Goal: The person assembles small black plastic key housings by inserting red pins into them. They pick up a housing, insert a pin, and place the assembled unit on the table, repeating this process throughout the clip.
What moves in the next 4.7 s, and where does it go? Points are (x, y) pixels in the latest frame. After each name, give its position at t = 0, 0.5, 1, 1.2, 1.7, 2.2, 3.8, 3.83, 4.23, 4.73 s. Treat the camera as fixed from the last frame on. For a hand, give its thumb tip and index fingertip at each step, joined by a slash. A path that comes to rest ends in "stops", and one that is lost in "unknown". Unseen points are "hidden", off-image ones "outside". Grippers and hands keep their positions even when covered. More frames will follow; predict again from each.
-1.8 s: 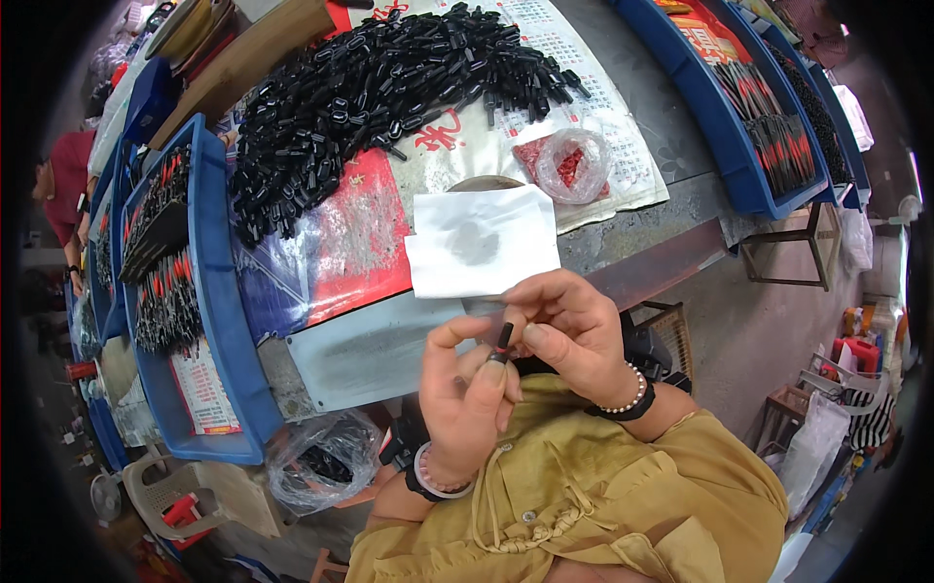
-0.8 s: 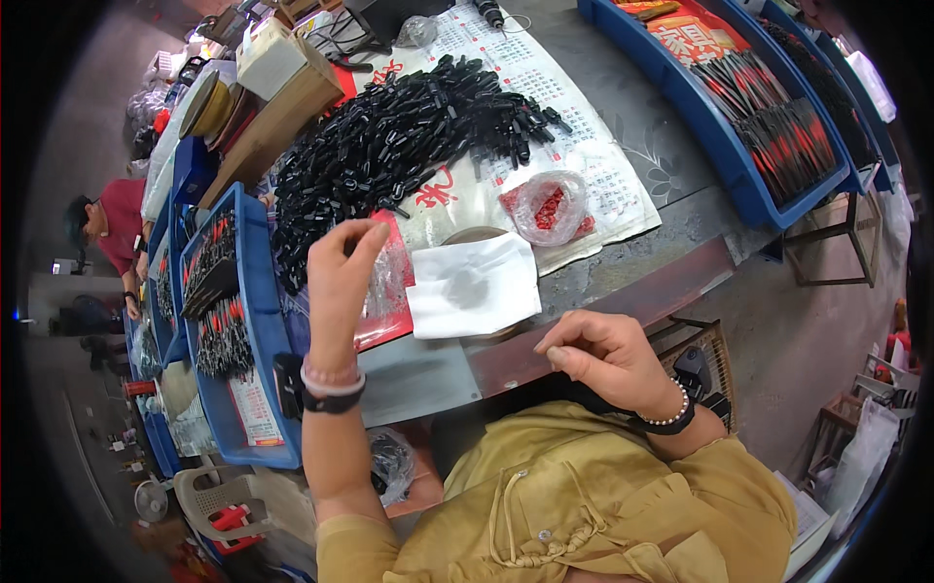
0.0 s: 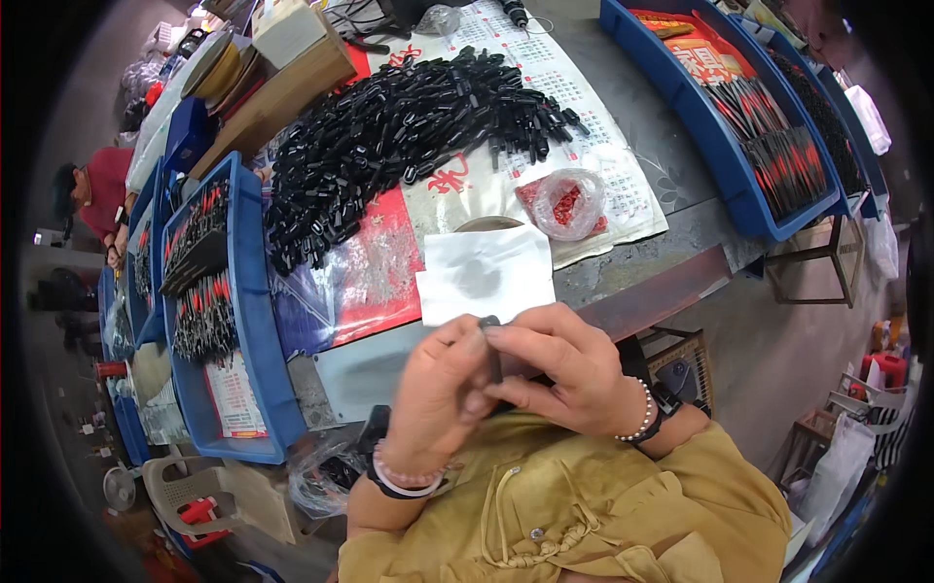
black plastic housing: (490, 328) (512, 373) (496, 381) (487, 372) (464, 351) (461, 313) hidden hidden (490, 392) (494, 376)
tiny red piece: hidden hidden hidden hidden hidden (565, 195) hidden hidden hidden (499, 362)
left hand: (469, 321)/(483, 351) (524, 396)/(522, 362) (492, 395)/(507, 370) (486, 390)/(498, 361) (458, 366)/(456, 340) (461, 327)/(453, 300) (480, 360)/(462, 350) (484, 362)/(468, 349) (500, 407)/(486, 369) (501, 393)/(481, 362)
right hand: (506, 371)/(497, 328) (516, 378)/(506, 363) (576, 232)/(575, 219) (572, 210)/(574, 203) (589, 206)/(593, 199) (579, 197)/(574, 193) (532, 289)/(523, 272) (542, 288)/(533, 272) (510, 375)/(512, 365) (502, 370)/(506, 360)

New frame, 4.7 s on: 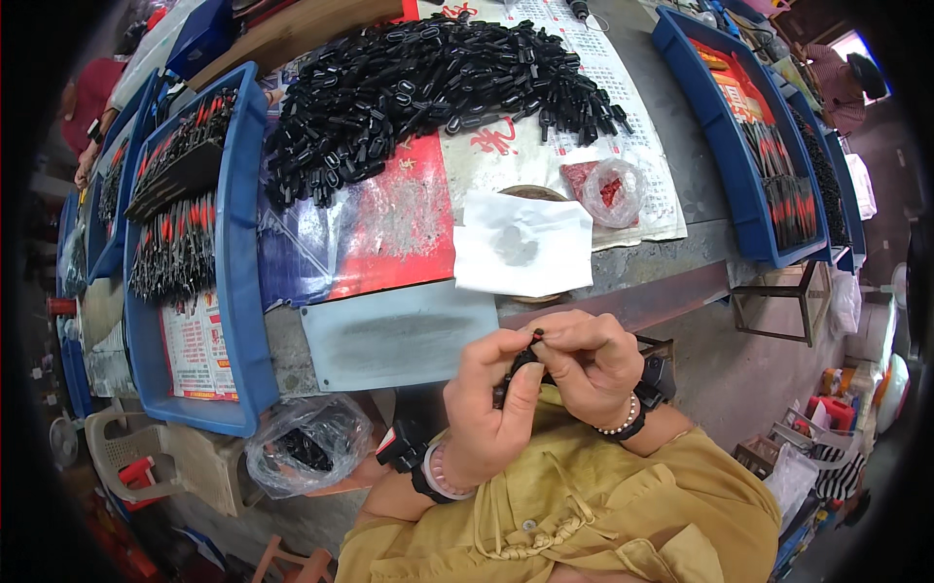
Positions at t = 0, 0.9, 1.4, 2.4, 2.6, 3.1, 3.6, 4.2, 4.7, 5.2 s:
black plastic housing: (530, 351) (522, 351) (514, 367) hidden hidden hidden hidden hidden hidden hidden
black plastic housing: hidden hidden hidden (462, 127) (496, 146) (537, 357) (518, 358) (498, 337) (477, 300) (503, 302)
tiny red piece: (537, 337) (520, 355) hidden hidden hidden hidden hidden hidden hidden hidden
left hand: (535, 370)/(517, 335) (520, 364)/(501, 348) (534, 360)/(523, 328) (471, 137)/(453, 121) (491, 171)/(477, 167) (543, 370)/(542, 354) (509, 368)/(526, 357) (485, 346)/(496, 329) (464, 312)/(469, 288) (491, 312)/(498, 289)
right hand: (537, 346)/(548, 334) (539, 362)/(537, 349) (542, 352)/(530, 340) (598, 356)/(589, 347) (624, 333)/(613, 315) (563, 359)/(556, 350) (626, 202)/(624, 193) (622, 194)/(628, 188) (631, 189)/(626, 178) (631, 182)/(622, 167)

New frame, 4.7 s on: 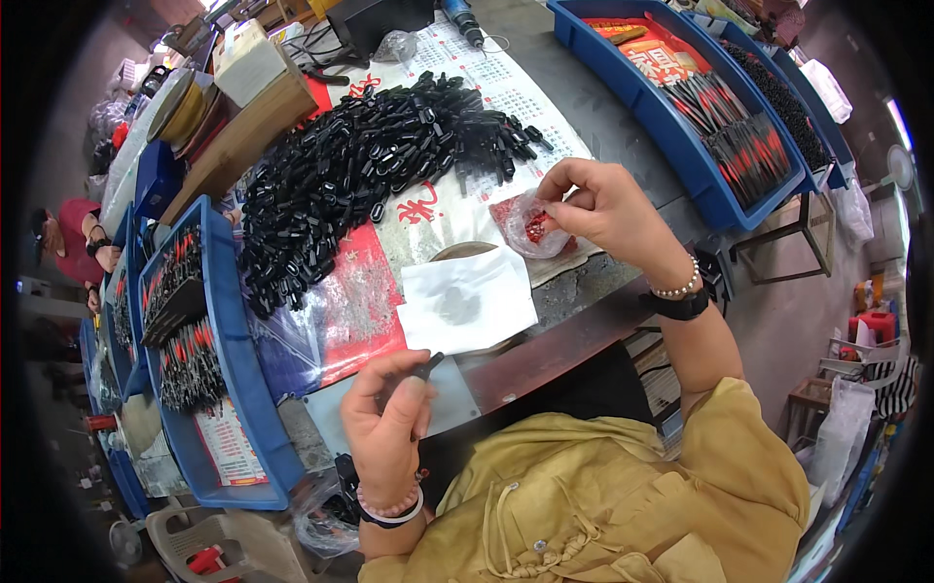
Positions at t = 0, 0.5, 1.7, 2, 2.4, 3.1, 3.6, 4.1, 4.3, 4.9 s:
black plastic housing: (426, 367) (450, 363) (457, 355) (456, 353) (446, 328) (471, 352) (487, 371) (503, 388) (502, 396) (495, 383)
tiny red piece: hidden hidden hidden hidden (549, 233) (527, 301) (515, 338) (502, 376) stops
left hand: (415, 381)/(418, 358) (440, 375)/(444, 351) (446, 371)/(446, 344) (448, 369)/(446, 344) (442, 344)/(436, 318) (460, 364)/(457, 340) (478, 390)/(472, 368) (506, 409)/(486, 378) (516, 414)/(486, 370) (498, 401)/(478, 372)
right hand: (554, 213)/(548, 203) (553, 205)/(543, 192) (559, 207)/(552, 205) (563, 205)/(555, 195) (556, 238)/(558, 223) (540, 301)/(542, 293) (511, 350)/(522, 340) (518, 383)/(523, 378) (519, 387)/(522, 384) (508, 382)/(515, 369)

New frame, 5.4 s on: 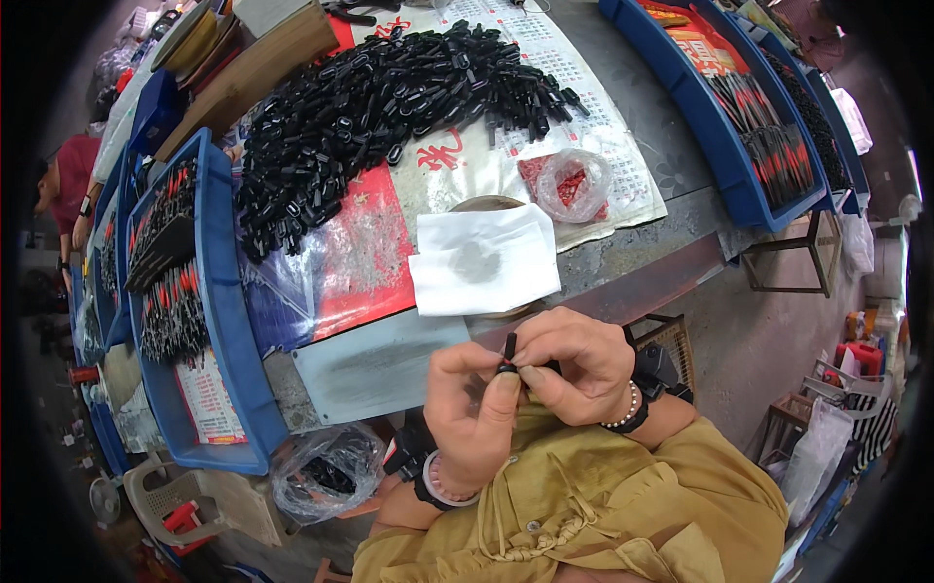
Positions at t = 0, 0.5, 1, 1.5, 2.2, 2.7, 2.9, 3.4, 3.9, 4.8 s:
black plastic housing: (508, 354) (494, 353) (523, 357) (486, 345) hidden hidden hidden hidden hidden hidden
black plastic housing: hidden hidden hidden hidden hidden (426, 190) (499, 314) (524, 382) (519, 368) (502, 355)
left hand: (508, 376)/(486, 347) (474, 366)/(506, 340) (515, 356)/(539, 357) (461, 332)/(503, 355) (394, 178)/(389, 191) (419, 216)/(405, 206) (487, 333)/(475, 306) (515, 379)/(527, 367) (505, 383)/(516, 360) (491, 372)/(503, 352)
right hand: (524, 367)/(522, 356) (593, 197)/(589, 158) (583, 161)/(585, 150) (619, 227)/(612, 212) (585, 307)/(583, 296) (591, 311)/(582, 288) (542, 321)/(525, 286) (537, 385)/(529, 370) (587, 188)/(586, 181) (599, 189)/(601, 185)

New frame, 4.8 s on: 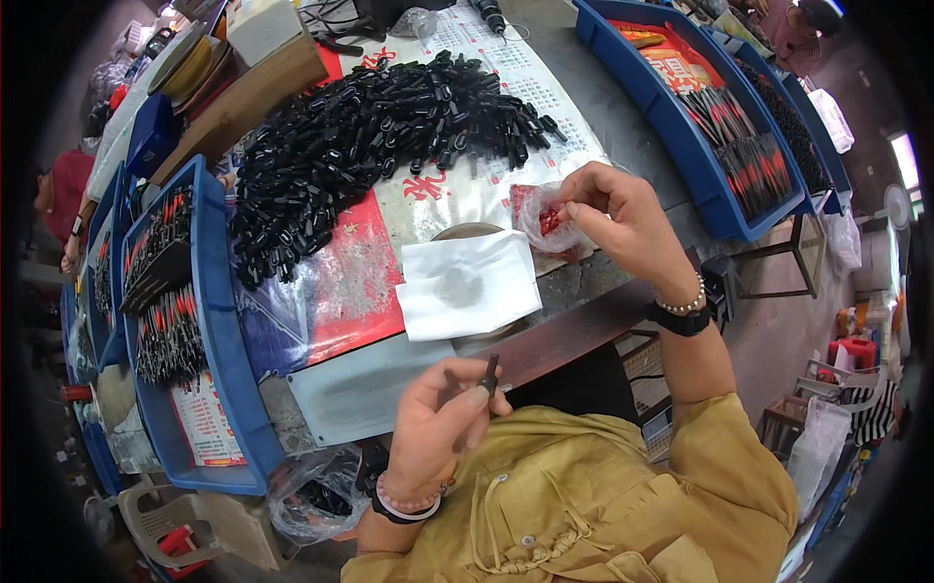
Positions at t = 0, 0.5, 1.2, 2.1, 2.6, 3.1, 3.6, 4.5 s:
black plastic housing: (489, 375) (485, 371) (438, 367) (420, 336) (452, 296) (455, 289) (514, 336) (516, 369)
left hand: (479, 391)/(489, 372) (474, 383)/(484, 367) (428, 375)/(433, 356) (405, 352)/(410, 332) (432, 318)/(448, 286) (431, 313)/(449, 278) (500, 360)/(502, 335) (509, 383)/(503, 361)
right hand: (576, 213)/(578, 209) (582, 211)/(579, 208) (546, 229)/(546, 223) (557, 220)/(548, 214) (564, 210)/(568, 204) (573, 202)/(568, 196) (546, 278)/(530, 280) (534, 363)/(530, 345)

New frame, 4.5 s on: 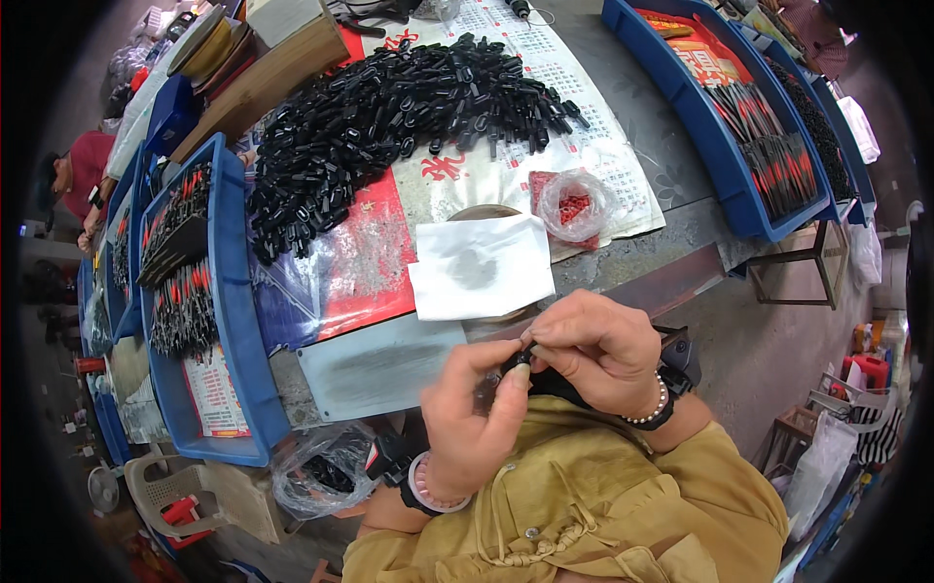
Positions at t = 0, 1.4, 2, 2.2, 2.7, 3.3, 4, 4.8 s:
black plastic housing: (524, 356) (523, 360) (505, 369) (500, 372) hidden hidden hidden hidden
tiny red piece: hidden (524, 353) (504, 374) (499, 376) hidden hidden hidden hidden
left hand: (516, 369)/(511, 347) (523, 384)/(504, 348) (500, 391)/(487, 365) (486, 388)/(483, 363) (354, 464)/(351, 446) (303, 483)/(289, 478) (423, 212)/(420, 195) (438, 248)/(424, 205)
right hand: (542, 350)/(538, 332) (538, 362)/(539, 354) (524, 381)/(516, 373) (520, 377)/(513, 369) (407, 446)/(395, 436) (393, 491)/(384, 480) (515, 434)/(501, 431) (547, 374)/(532, 358)

